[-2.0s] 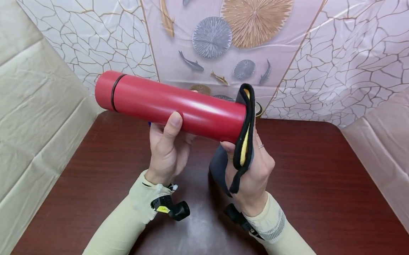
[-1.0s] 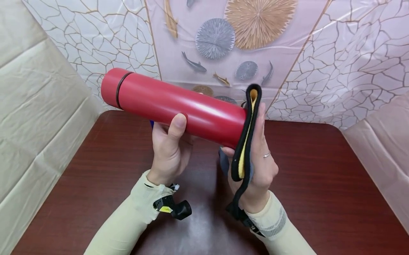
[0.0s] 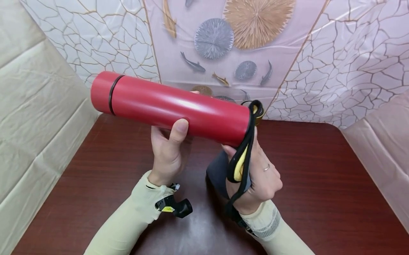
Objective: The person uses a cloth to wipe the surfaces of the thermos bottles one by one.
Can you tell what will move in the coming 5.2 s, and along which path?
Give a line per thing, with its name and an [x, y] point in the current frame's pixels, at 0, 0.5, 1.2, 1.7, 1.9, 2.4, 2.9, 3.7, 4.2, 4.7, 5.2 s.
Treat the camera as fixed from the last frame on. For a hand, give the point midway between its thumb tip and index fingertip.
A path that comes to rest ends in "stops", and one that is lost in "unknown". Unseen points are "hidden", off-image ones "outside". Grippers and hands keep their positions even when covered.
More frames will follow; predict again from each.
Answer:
red thermos bottle: [171, 108] [166, 107] [166, 106] [170, 107] [169, 107] [164, 106] [161, 105] [180, 97] [209, 125] [202, 125] [202, 125]
gray and yellow cloth: [240, 159] [241, 138] [238, 160] [241, 141] [243, 134] [227, 164] [231, 164] [271, 143] [279, 141] [279, 140] [283, 139]
left hand: [186, 112] [183, 111] [185, 110] [185, 112] [185, 110] [185, 108] [185, 106] [196, 105] [214, 128] [208, 127] [213, 115]
right hand: [238, 139] [232, 130] [230, 142] [239, 124] [238, 120] [228, 137] [229, 140] [285, 111] [301, 98] [300, 99] [306, 99]

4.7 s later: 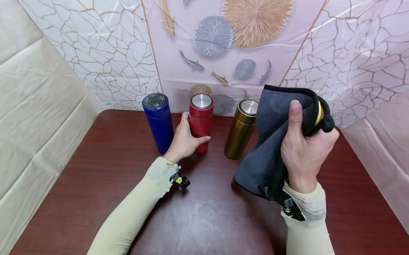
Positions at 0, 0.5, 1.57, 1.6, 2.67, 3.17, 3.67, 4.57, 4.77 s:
gold thermos bottle: [241, 130] [241, 130] [243, 130] [243, 130] [183, 88] [145, 90] [190, 107] [202, 116] [163, 99]
gray and yellow cloth: [277, 140] [281, 139] [286, 138] [286, 138] [232, 149] [197, 155] [213, 143] [222, 137] [197, 151]
left hand: [207, 126] [211, 114] [245, 130] [245, 130] [185, 88] [148, 92] [191, 101] [199, 103] [165, 95]
right hand: [299, 98] [305, 98] [312, 99] [312, 99] [230, 130] [197, 153] [216, 133] [223, 127] [198, 146]

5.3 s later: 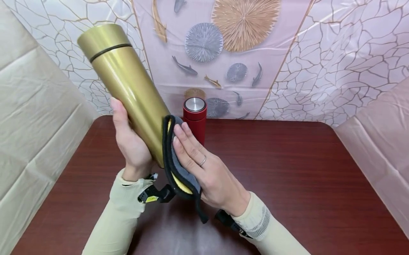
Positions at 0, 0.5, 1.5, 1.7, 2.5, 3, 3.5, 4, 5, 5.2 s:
gold thermos bottle: [131, 98] [207, 130] [131, 97] [137, 100] [218, 140] [167, 108] [130, 97] [133, 94] [193, 114] [215, 131]
gray and yellow cloth: [179, 163] [222, 135] [176, 163] [177, 164] [238, 131] [185, 155] [174, 165] [180, 164] [204, 145] [226, 134]
left hand: [133, 95] [205, 119] [133, 92] [137, 93] [219, 132] [164, 101] [131, 91] [140, 89] [192, 106] [215, 119]
right hand: [179, 156] [225, 123] [175, 161] [177, 158] [235, 118] [188, 149] [173, 161] [178, 157] [207, 132] [227, 120]

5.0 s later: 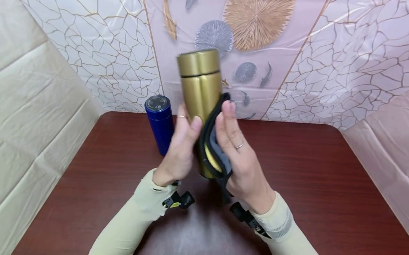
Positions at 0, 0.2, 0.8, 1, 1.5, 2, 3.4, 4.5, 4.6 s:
gold thermos bottle: [204, 113] [225, 131] [207, 119] [177, 102] [160, 95] [223, 130] [181, 103] [167, 101] [159, 98]
gray and yellow cloth: [215, 146] [238, 135] [218, 143] [195, 155] [187, 160] [236, 134] [199, 153] [189, 160] [185, 162]
left hand: [203, 106] [226, 119] [208, 108] [179, 97] [161, 93] [227, 117] [181, 97] [168, 93] [162, 94]
right hand: [218, 132] [240, 120] [222, 134] [197, 148] [186, 155] [239, 123] [201, 144] [191, 152] [186, 155]

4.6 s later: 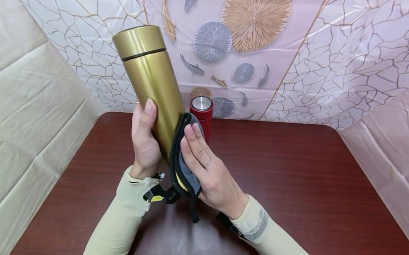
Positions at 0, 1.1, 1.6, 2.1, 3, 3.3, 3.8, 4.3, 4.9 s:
gold thermos bottle: [158, 98] [150, 95] [151, 97] [224, 135] [149, 89] [153, 91] [215, 127] [218, 130] [161, 93]
gray and yellow cloth: [184, 161] [188, 155] [185, 158] [238, 132] [187, 156] [185, 157] [224, 136] [230, 133] [189, 154]
left hand: [161, 94] [150, 91] [149, 91] [223, 124] [147, 87] [149, 87] [214, 119] [218, 120] [155, 88]
right hand: [185, 154] [187, 151] [187, 152] [239, 119] [183, 157] [187, 154] [228, 125] [231, 123] [184, 155]

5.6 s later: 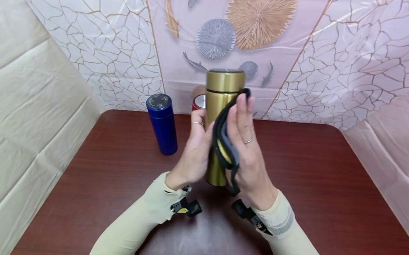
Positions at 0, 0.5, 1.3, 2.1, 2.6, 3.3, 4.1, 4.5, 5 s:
gold thermos bottle: [219, 127] [224, 129] [160, 90] [158, 95] [145, 92] [191, 106] [222, 131] [175, 98] [178, 99]
gray and yellow cloth: [226, 140] [237, 132] [188, 155] [196, 158] [185, 160] [199, 152] [228, 140] [195, 151] [194, 152]
left hand: [220, 117] [226, 119] [153, 82] [159, 89] [142, 79] [184, 94] [222, 116] [170, 89] [173, 87]
right hand: [229, 125] [238, 121] [182, 157] [192, 151] [185, 157] [202, 141] [230, 127] [195, 146] [196, 142]

